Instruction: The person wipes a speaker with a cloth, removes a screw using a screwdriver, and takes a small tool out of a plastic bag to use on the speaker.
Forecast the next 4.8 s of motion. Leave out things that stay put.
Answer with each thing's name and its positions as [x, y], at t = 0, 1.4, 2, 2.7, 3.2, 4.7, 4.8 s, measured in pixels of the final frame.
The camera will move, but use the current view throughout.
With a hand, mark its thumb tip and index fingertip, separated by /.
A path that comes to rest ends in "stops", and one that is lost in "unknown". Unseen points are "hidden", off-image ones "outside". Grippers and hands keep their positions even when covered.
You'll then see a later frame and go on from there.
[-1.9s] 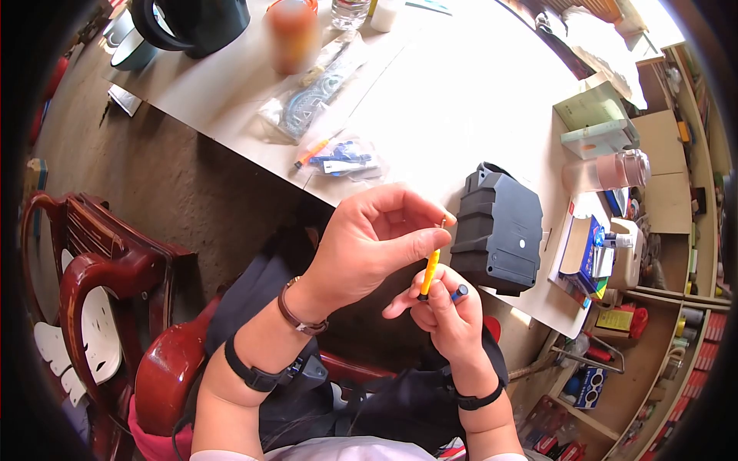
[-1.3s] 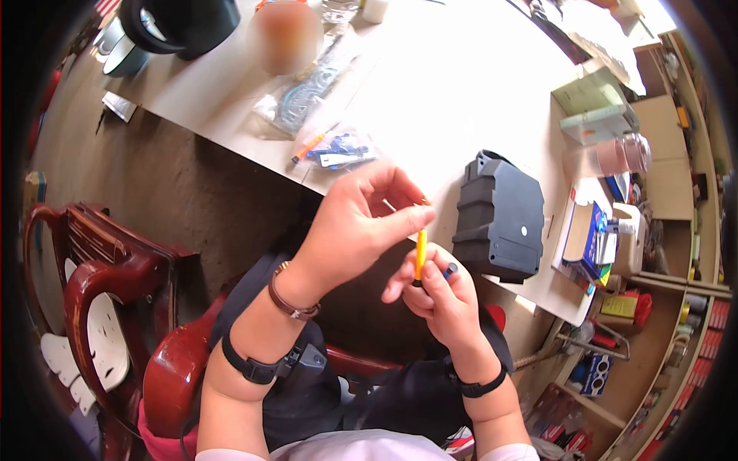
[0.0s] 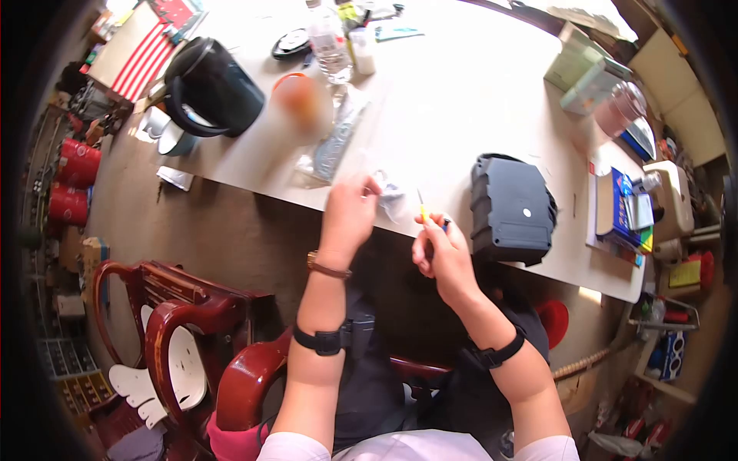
small clear plastic tool bag: [387, 194] [419, 187] [416, 200] [408, 198] [412, 217] stops
small blue screwdriver: [445, 225] [450, 229] [471, 246] hidden hidden hidden hidden
left hand: [371, 195]/[374, 192] [423, 201]/[419, 197] [414, 188]/[412, 190] [404, 187]/[406, 179] [418, 201]/[421, 203] [439, 210]/[436, 203] [437, 213]/[434, 206]
right hand: [428, 220]/[416, 219] [434, 223]/[422, 230] [467, 225]/[461, 203] [424, 230]/[463, 194] [464, 229]/[472, 217] [462, 218]/[465, 216] [457, 219]/[462, 216]

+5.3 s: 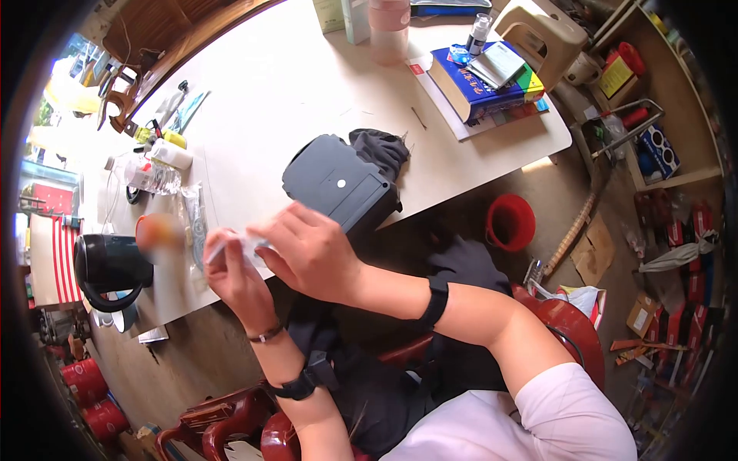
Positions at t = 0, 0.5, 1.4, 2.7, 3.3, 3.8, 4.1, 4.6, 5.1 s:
black portable speaker: [339, 187] [335, 194] [345, 163] [408, 410] outside outside outside outside outside
small clear plastic tool bag: [248, 249] [249, 202] [246, 212] [246, 212] [246, 212] [246, 212] [246, 212] hidden hidden
left hand: [232, 238]/[230, 236] [196, 213]/[214, 202] [210, 243]/[218, 193] outside/[306, 445] outside outside outside outside outside
right hand: [262, 251]/[260, 228] [351, 251]/[331, 164] [336, 200]/[310, 184] [472, 449]/[380, 400] outside outside outside outside outside

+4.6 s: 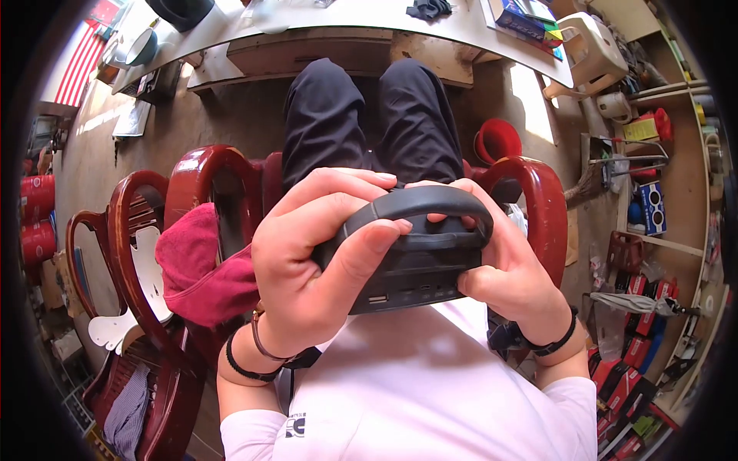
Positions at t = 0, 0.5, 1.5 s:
black portable speaker: [409, 254] [404, 236] [395, 215]
left hand: [401, 230]/[398, 223] [388, 191]/[393, 200] [386, 254]/[357, 157]
right hand: [461, 282]/[427, 203] [450, 266]/[419, 196] [416, 247]/[417, 177]

